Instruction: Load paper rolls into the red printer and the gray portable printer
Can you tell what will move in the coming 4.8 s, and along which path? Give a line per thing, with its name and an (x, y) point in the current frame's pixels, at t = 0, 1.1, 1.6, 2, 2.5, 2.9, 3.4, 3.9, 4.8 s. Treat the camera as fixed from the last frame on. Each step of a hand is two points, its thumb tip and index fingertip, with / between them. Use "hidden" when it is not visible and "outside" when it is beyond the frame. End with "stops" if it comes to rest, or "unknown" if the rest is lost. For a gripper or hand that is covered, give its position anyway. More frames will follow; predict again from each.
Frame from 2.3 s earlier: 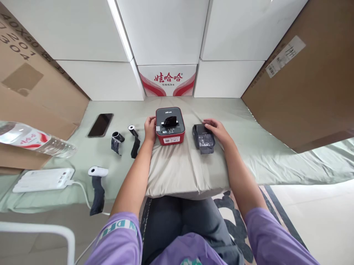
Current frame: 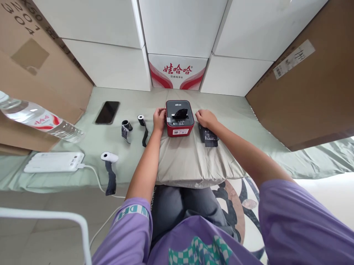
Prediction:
black paper roll with white core: (180, 114) (180, 114) (177, 112) (176, 109) (101, 129) (117, 128) hidden hidden (123, 125)
slim black paper roll with white end: (143, 124) (143, 124) (143, 124) (143, 124) (143, 124) (143, 124) (143, 124) (148, 99) (181, 110)
left hand: (166, 109)/(166, 110) (169, 117)/(170, 106) (171, 114)/(176, 114) (171, 106)/(170, 103) (114, 119)/(101, 115) (125, 126)/(115, 120) (138, 122)/(142, 119) (149, 88)/(147, 96) (176, 115)/(176, 112)
right hand: (197, 112)/(197, 119) (195, 116)/(191, 112) (192, 115)/(188, 112) stops

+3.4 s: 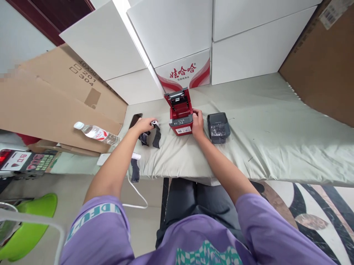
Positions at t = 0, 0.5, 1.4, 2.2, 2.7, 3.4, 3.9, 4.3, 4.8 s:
slim black paper roll with white end: (156, 129) (148, 110) (182, 112) (184, 119) stops
left hand: (153, 128)/(156, 124) (150, 100)/(151, 106) (181, 116)/(182, 113) (175, 114)/(184, 112) (178, 114)/(182, 111) (167, 113)/(175, 108) (184, 103)/(183, 95) (185, 125)/(184, 123) (181, 125)/(181, 125)

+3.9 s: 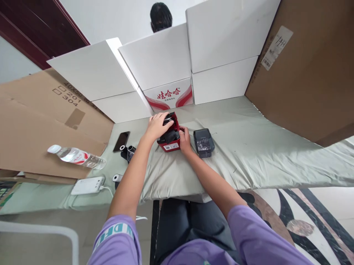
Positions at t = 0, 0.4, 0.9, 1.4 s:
left hand: (172, 121)/(171, 114) (174, 142)/(172, 139) (170, 142)/(169, 141) (171, 143)/(171, 125)

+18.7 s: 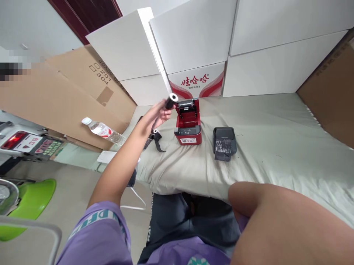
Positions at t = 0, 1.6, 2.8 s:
black paper roll with white core: (171, 102) (189, 130) (183, 129)
left hand: (170, 101)/(171, 103) (186, 129)/(190, 129) (178, 138)/(175, 128)

